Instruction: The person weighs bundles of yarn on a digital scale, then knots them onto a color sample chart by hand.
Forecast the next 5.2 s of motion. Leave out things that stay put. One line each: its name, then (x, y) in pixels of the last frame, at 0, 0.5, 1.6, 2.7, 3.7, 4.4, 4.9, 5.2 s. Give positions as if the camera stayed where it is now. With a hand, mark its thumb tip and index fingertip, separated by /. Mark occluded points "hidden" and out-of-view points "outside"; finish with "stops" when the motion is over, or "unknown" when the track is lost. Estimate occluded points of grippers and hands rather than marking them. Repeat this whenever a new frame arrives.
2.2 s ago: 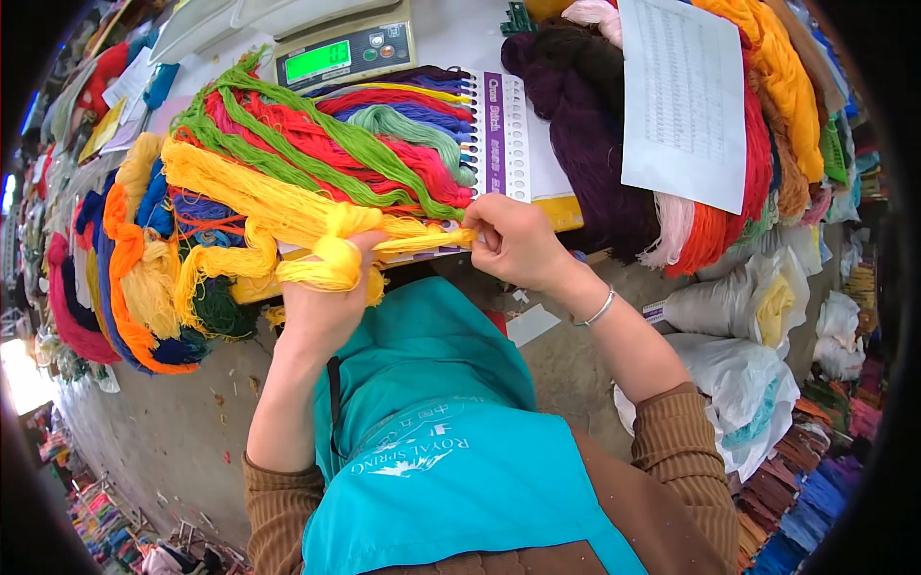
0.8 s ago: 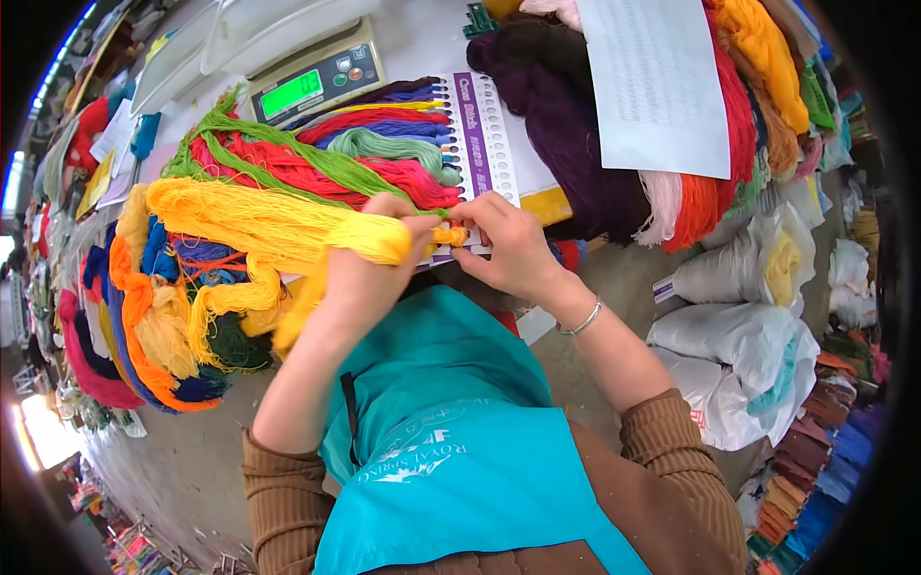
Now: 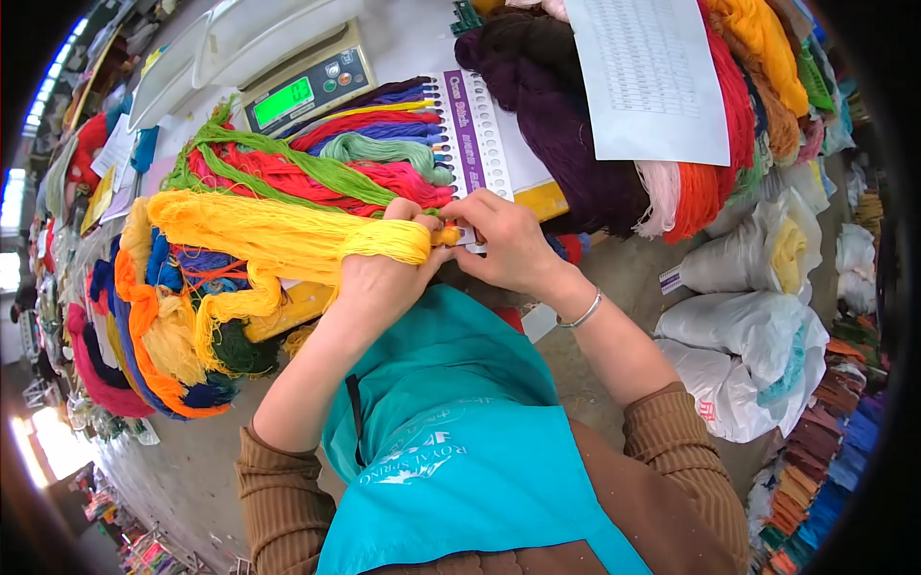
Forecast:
small yellow yarn skein: (389, 241) (398, 226) (395, 221) (149, 426) (169, 396) (272, 438) (719, 355) (646, 267)
left hand: (429, 244)/(433, 231) (445, 242)/(435, 227) (436, 246)/(433, 229) (140, 421)/(105, 386) (180, 437)/(135, 398) outside/(237, 553) (462, 430)/(492, 334) (332, 346)/(352, 316)
right hand: (459, 245)/(452, 217) (468, 249)/(448, 216) (482, 223)/(467, 207) (205, 441)/(204, 431) (189, 450)/(171, 429) (345, 415)/(309, 344) (749, 346)/(736, 344) (647, 276)/(650, 272)

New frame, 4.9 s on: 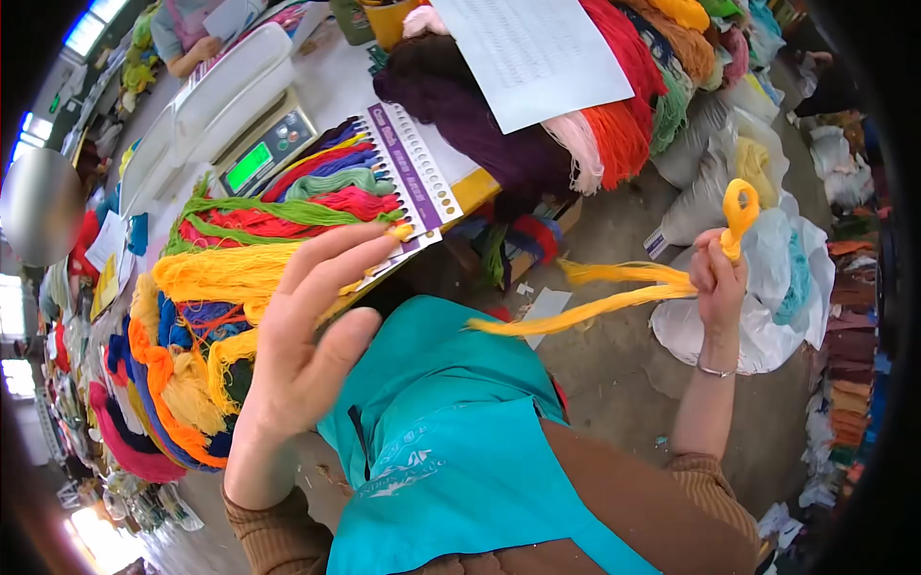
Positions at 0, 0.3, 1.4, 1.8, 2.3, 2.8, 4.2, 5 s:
small yellow yarn skein: (698, 273) (613, 229) (545, 238) stops
orange yarn skein: (150, 377) (150, 377) (143, 363) (178, 512) (236, 449) (340, 367) (325, 348) (336, 329)
left hand: (374, 320)/(385, 245) (309, 333)/(323, 309) (138, 368)/(140, 372) (149, 453)/(143, 439) (227, 444)/(223, 434) (335, 399)/(310, 369) (318, 379)/(305, 374) (340, 380)/(328, 357)
right hand: (711, 241)/(697, 245) (611, 233)/(614, 230) (536, 298)/(536, 290) (332, 349)/(323, 342) (273, 467)/(269, 456) (343, 406)/(358, 391) (339, 378)/(327, 356) (350, 355)/(343, 339)

